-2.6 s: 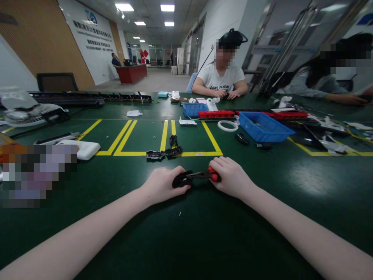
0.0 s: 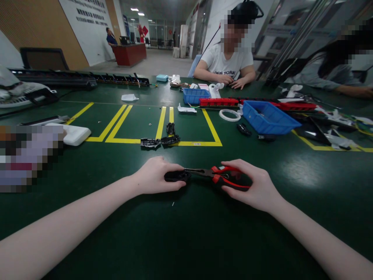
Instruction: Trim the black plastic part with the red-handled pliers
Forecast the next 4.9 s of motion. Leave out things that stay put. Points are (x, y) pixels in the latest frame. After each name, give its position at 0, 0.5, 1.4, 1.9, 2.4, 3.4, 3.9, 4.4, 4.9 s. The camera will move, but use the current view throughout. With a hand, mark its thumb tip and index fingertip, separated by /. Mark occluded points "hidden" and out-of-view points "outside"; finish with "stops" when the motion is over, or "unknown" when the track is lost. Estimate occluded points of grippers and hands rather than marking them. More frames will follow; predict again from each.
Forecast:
right hand: (224, 185)/(221, 164) (226, 186)/(221, 168) (223, 189)/(220, 171) (220, 192)/(219, 175) (220, 189)/(219, 173) stops

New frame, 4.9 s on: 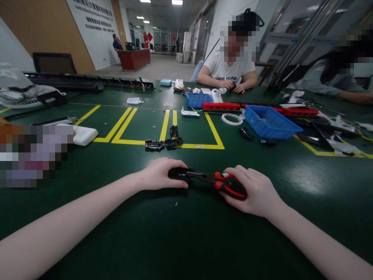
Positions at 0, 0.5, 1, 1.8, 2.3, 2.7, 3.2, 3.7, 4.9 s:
black plastic part: (180, 174) (181, 176) (180, 179) (182, 179) (182, 178) (182, 179) (179, 173) (179, 170) (180, 167)
red-handled pliers: (219, 181) (219, 179) (218, 180) (217, 178) (217, 178) (217, 179) (218, 177) (217, 177) (201, 160)
left hand: (188, 186)/(189, 174) (185, 192)/(194, 157) (190, 197)/(190, 167) (192, 194)/(189, 168) (192, 193)/(189, 168) (192, 193)/(188, 169) (187, 186)/(192, 159) (185, 180)/(193, 153) (191, 176)/(191, 158)
right hand: (224, 191)/(224, 174) (223, 188)/(226, 171) (222, 190)/(224, 172) (221, 189)/(222, 170) (220, 189)/(222, 171) (222, 189)/(223, 172) (221, 189)/(224, 171) (220, 188)/(222, 170) (208, 162)/(201, 154)

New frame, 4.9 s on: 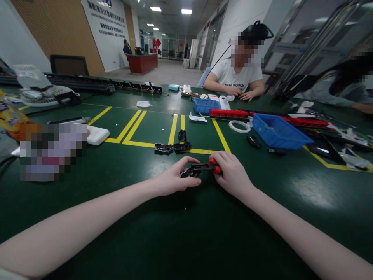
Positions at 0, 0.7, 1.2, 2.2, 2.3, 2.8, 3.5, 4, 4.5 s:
black plastic part: (190, 172) (189, 172) (187, 176) (187, 180) stops
red-handled pliers: (210, 166) (212, 167) (210, 168) (207, 173) (207, 173) (208, 174) stops
left hand: (202, 182)/(201, 163) (196, 182)/(198, 170) (187, 180)/(188, 177) (188, 184)/(186, 180) (192, 185)/(186, 180) (200, 193)/(183, 184) (199, 191)/(184, 185) (198, 190)/(183, 185) (200, 192)/(185, 184)
right hand: (216, 168)/(209, 161) (215, 168)/(213, 162) (215, 169)/(211, 164) (212, 173)/(209, 168) (212, 174)/(209, 169) (213, 174)/(208, 165) (213, 173)/(208, 165) (212, 175)/(209, 168) (212, 175)/(211, 171)

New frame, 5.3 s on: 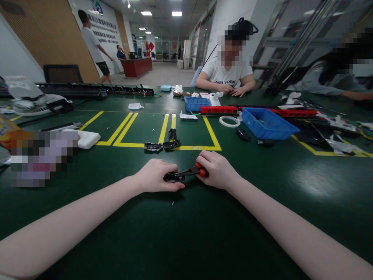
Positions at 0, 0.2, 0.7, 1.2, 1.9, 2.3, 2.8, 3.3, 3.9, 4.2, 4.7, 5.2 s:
black plastic part: (174, 177) (174, 177) (174, 176) (175, 175) (174, 174) (177, 174) (177, 174) (181, 171) (184, 170) (184, 169) (183, 166) (181, 172)
red-handled pliers: (195, 171) (195, 171) (196, 169) (197, 169) (197, 168) (199, 166) (201, 165) (201, 164) (200, 163) (200, 162) (199, 161) (197, 164)
left hand: (184, 186)/(172, 179) (184, 187)/(171, 180) (185, 186)/(176, 177) (182, 185)/(178, 171) (184, 184)/(177, 175) (179, 163)/(176, 174) (179, 165)/(178, 172) (178, 167)/(182, 168) (179, 164)/(180, 168) (180, 164)/(183, 158) stops
right hand: (198, 171)/(197, 166) (198, 169)/(197, 165) (199, 167)/(197, 162) (200, 168)/(198, 164) (200, 168)/(199, 164) (203, 165)/(202, 162) (206, 163)/(204, 159) (206, 162)/(205, 158) (205, 162)/(204, 158) (205, 163)/(204, 158) (202, 163)/(203, 157) (201, 166)/(201, 162)

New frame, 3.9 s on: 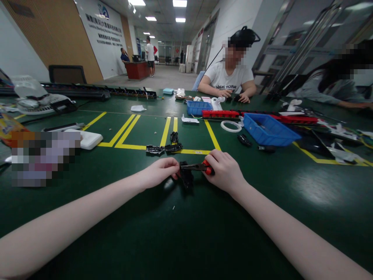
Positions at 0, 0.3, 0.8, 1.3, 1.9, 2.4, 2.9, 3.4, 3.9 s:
left hand: (181, 168)/(182, 172) (182, 168)/(185, 162) (180, 168)/(184, 160) (181, 170)/(185, 160) (191, 193)/(186, 168) (191, 192)/(188, 169) (190, 189)/(190, 166) stops

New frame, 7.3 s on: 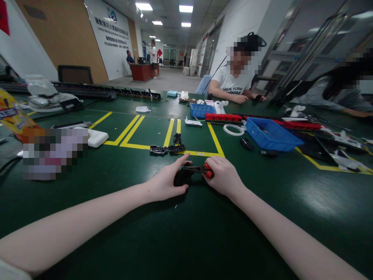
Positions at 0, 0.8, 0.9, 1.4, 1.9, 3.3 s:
left hand: (187, 186)/(192, 153) (186, 180)/(189, 164) (187, 181)/(189, 164) (187, 180)/(190, 169) (188, 180)/(189, 172) (190, 182)/(188, 171)

